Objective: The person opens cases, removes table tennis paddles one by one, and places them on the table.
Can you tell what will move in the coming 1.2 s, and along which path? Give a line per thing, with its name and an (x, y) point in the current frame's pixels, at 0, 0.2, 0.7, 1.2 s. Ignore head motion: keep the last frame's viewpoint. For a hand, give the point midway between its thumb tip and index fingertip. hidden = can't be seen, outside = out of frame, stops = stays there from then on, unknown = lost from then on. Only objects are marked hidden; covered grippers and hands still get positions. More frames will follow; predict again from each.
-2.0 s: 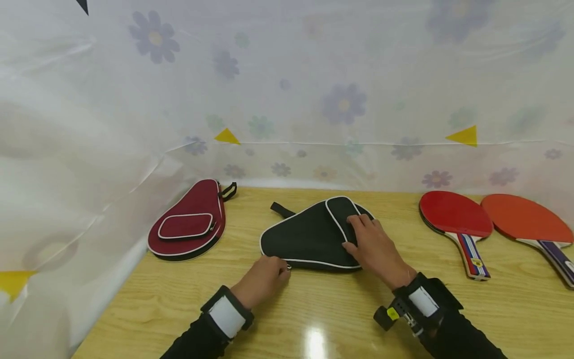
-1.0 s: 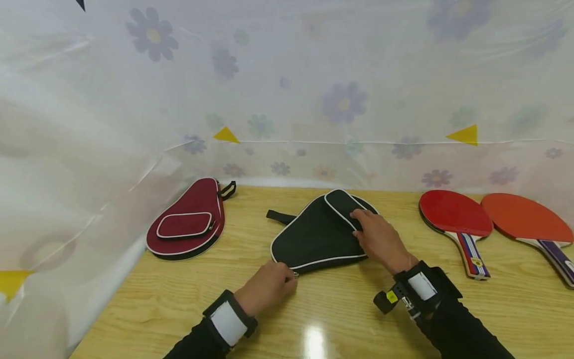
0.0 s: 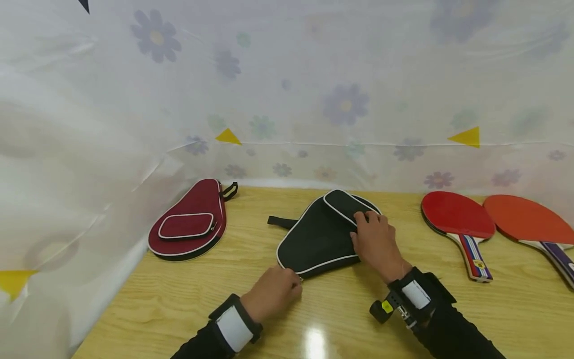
right hand: (355, 225) (329, 234) (287, 254) (287, 251)

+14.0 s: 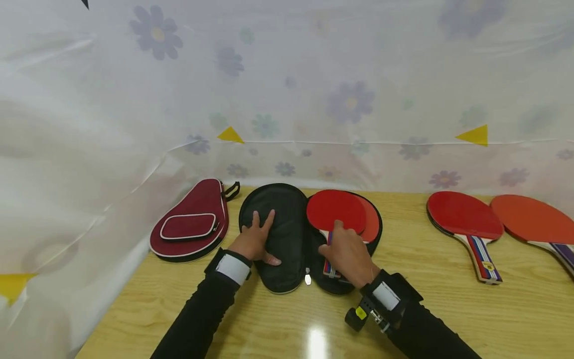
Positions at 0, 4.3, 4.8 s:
red paddle with striped handle: (335, 222) hidden outside

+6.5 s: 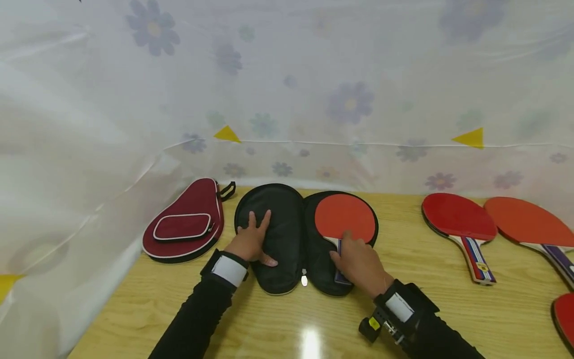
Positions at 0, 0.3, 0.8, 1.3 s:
right hand: (342, 251) (343, 251) (343, 252) (349, 241)

